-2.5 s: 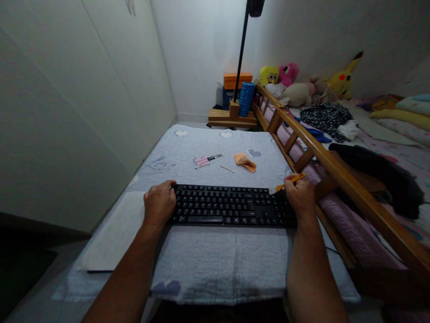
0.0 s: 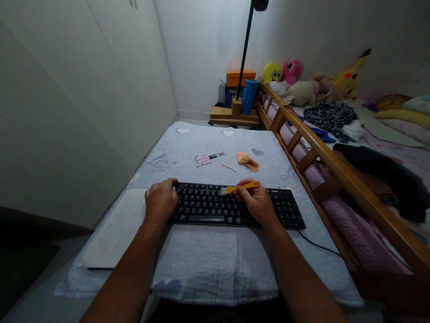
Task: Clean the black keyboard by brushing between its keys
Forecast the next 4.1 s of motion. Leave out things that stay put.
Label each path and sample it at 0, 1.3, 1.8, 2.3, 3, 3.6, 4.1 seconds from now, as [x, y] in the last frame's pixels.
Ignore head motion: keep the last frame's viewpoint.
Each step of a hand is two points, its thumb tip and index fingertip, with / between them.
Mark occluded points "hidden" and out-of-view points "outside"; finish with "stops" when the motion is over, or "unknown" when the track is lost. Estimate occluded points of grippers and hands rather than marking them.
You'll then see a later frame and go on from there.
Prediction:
small orange-handled brush: [240, 188] [255, 188] [263, 187] [269, 186] [272, 187] [279, 190] [276, 194]
right hand: [238, 186]/[237, 188] [254, 183]/[251, 187] [264, 182]/[261, 187] [271, 183]/[266, 185] [271, 187]/[267, 188] [275, 188]/[272, 190] [272, 193]/[268, 197]

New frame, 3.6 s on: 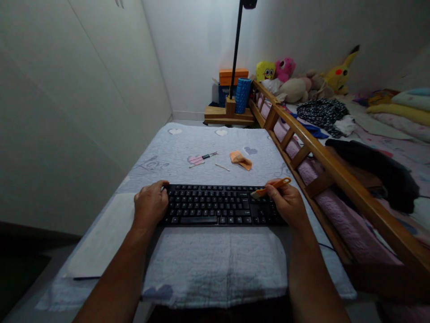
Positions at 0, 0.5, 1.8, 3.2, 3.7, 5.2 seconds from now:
small orange-handled brush: [270, 188] [268, 192] [271, 190] [278, 187] [285, 186] [295, 197]
right hand: [267, 186]/[264, 188] [264, 191]/[261, 195] [267, 188]/[265, 195] [276, 184]/[273, 189] [283, 184]/[278, 188] [293, 191]/[289, 199]

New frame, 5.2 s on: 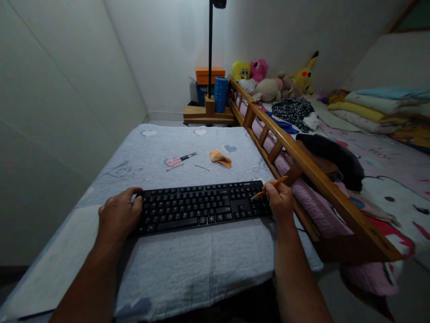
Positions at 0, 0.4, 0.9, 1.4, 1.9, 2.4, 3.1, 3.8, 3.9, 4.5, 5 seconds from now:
small orange-handled brush: [269, 188] [265, 189] [268, 184] [271, 185] [274, 191] [269, 189] [270, 193] [276, 189] stops
right hand: [267, 183]/[264, 191] [263, 185]/[261, 194] [266, 181]/[262, 186] [270, 182]/[266, 188] [273, 185]/[271, 194] [267, 184]/[266, 193] [268, 187]/[269, 197] [274, 183]/[271, 191] [276, 183]/[272, 190] stops

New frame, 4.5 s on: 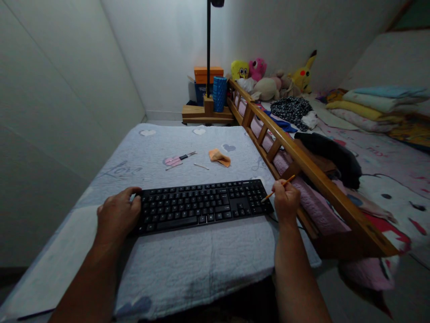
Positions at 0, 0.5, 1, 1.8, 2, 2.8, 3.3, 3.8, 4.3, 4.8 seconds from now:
small orange-handled brush: [277, 188] [277, 188] [280, 186] [283, 189] [277, 183] [280, 188] [281, 190] [283, 193] [286, 199] [290, 201]
right hand: [278, 182]/[273, 190] [276, 181]/[273, 190] [279, 179]/[275, 186] [283, 181]/[278, 190] [276, 179]/[271, 184] [279, 182]/[275, 190] [279, 184]/[276, 191] [280, 187]/[277, 194] [283, 192]/[280, 201] [286, 193]/[283, 203]

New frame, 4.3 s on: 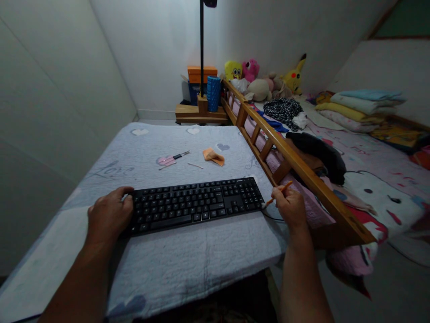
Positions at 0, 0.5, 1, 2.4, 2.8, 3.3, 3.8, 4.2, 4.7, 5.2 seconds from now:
small orange-handled brush: [277, 195] [280, 197] [264, 187] [267, 191] [272, 194] [262, 189] [263, 191] [265, 194] [267, 197] [263, 192]
right hand: [274, 188]/[272, 197] [277, 190]/[275, 199] [260, 186]/[256, 188] [265, 187]/[262, 193] [269, 189]/[266, 196] [259, 188]/[255, 188] [261, 187]/[256, 192] [261, 189]/[258, 199] [263, 190]/[261, 200] [259, 188]/[255, 192]

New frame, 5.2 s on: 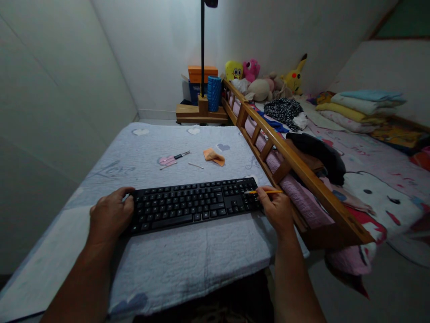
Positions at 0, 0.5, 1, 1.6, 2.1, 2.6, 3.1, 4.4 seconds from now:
small orange-handled brush: [263, 192] [256, 190] [256, 190] [263, 198] [269, 198] [269, 199] [281, 196] [250, 199]
right hand: [259, 188]/[255, 192] [252, 187]/[249, 192] [252, 187]/[249, 191] [262, 194]/[259, 204] [267, 196]/[263, 202] [267, 196]/[262, 203] [276, 193]/[271, 197] [246, 198]/[242, 201]

